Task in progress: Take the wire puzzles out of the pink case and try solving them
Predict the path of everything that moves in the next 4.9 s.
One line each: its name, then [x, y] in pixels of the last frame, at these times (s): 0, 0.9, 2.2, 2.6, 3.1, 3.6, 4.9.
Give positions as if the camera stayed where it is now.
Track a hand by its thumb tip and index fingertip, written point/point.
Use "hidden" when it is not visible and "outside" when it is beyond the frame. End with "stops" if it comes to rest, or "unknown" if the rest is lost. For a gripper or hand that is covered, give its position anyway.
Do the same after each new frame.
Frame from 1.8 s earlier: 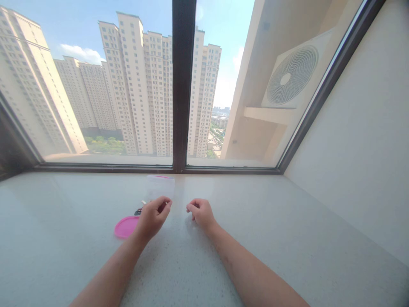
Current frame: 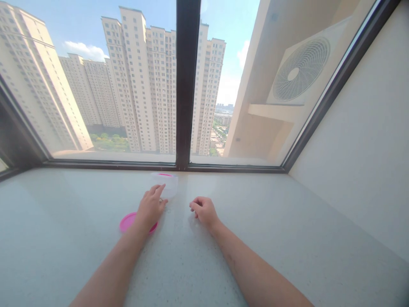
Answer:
clear plastic case with pink handle: [165, 184] [148, 177] [159, 187] stops
left hand: [164, 198]/[166, 186] [140, 182]/[145, 185] [154, 200]/[161, 187] [156, 199]/[162, 188] [191, 217]/[188, 225] [190, 216]/[187, 223] [178, 204]/[174, 213]

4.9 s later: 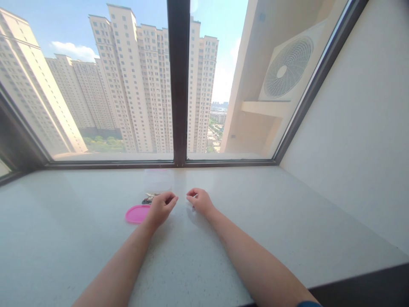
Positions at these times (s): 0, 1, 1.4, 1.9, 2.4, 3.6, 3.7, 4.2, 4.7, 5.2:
left hand: [178, 198]/[174, 206] [171, 194]/[168, 202] [172, 193]/[169, 201] [169, 193]/[167, 199] [169, 192]/[167, 199] [168, 192]/[169, 194] stops
right hand: [188, 198]/[187, 197] [187, 197]/[185, 195] [189, 195]/[187, 193] [191, 193]/[190, 193] [190, 194]/[189, 195] [196, 192]/[194, 191] [196, 192]/[194, 192] [194, 193]/[192, 193] stops

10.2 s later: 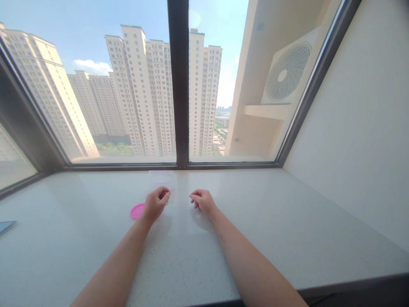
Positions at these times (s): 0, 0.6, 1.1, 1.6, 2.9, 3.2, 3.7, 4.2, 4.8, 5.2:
clear plastic case with pink handle: [160, 179] [160, 179] [160, 179] [159, 182] [212, 189] [212, 189] [212, 190] [199, 194] stops
left hand: [170, 193]/[170, 196] [170, 193]/[169, 196] [189, 208]/[186, 212] [192, 211]/[189, 212] [150, 183]/[156, 185] [151, 183]/[154, 183] [151, 183]/[151, 184] [166, 189]/[168, 189] [161, 187]/[162, 188] [164, 187]/[166, 187]
right hand: [191, 196]/[191, 198] [192, 196]/[192, 198] [188, 197]/[187, 193] [168, 193]/[163, 183] [221, 193]/[219, 193] [221, 193]/[217, 189] [222, 195]/[216, 188] [210, 200]/[206, 179] [210, 201]/[203, 194] [206, 200]/[203, 198]

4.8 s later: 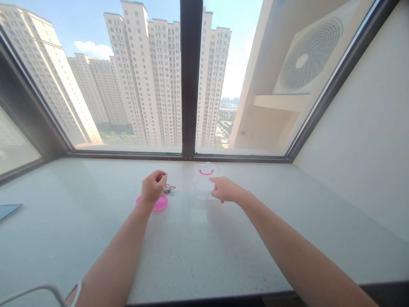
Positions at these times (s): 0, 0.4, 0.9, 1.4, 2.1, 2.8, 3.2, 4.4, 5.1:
clear plastic case with pink handle: [206, 185] [206, 184] [207, 184] [207, 184] [207, 184] [200, 178] [200, 178] [195, 179] [195, 178]
pink oval tray: [154, 202] [154, 202] [154, 202] [154, 202] [162, 206] [172, 212] [177, 216] [188, 223] [188, 223]
pile of metal wire puzzles: [168, 190] [168, 190] [168, 190] [168, 190] [173, 191] [181, 194] [183, 196] [181, 199] [181, 199]
left hand: [166, 177]/[167, 178] [169, 178]/[171, 177] [193, 191]/[195, 180] [184, 186]/[186, 177] [177, 190]/[174, 187] [182, 188]/[178, 184] [187, 192]/[185, 196] [184, 179]/[177, 167] [193, 171]/[185, 155]
right hand: [216, 193]/[209, 186] [212, 193]/[209, 190] [222, 176]/[223, 170] [229, 173]/[230, 171] [223, 176]/[222, 174] [206, 184]/[202, 183] [211, 182]/[209, 175] [204, 186]/[202, 185] [204, 184]/[201, 187]

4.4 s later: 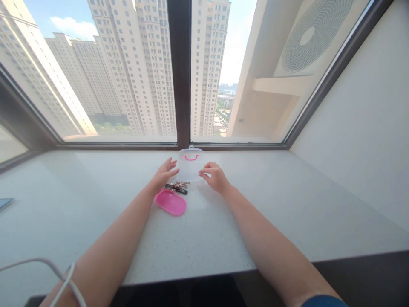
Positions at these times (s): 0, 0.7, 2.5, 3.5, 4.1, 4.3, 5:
pile of metal wire puzzles: [177, 188] [177, 188] [185, 191] [181, 193] stops
left hand: [179, 168]/[173, 157] [189, 160]/[180, 144] [180, 179]/[180, 178] [181, 176]/[179, 176] [178, 174]/[179, 171] [180, 174]/[181, 171] [184, 181]/[184, 172]
right hand: [201, 174]/[198, 174] [200, 173]/[197, 175] [196, 190]/[191, 190] [193, 192]/[190, 188] [198, 184]/[195, 179] [197, 182]/[193, 173] [195, 177]/[200, 177]

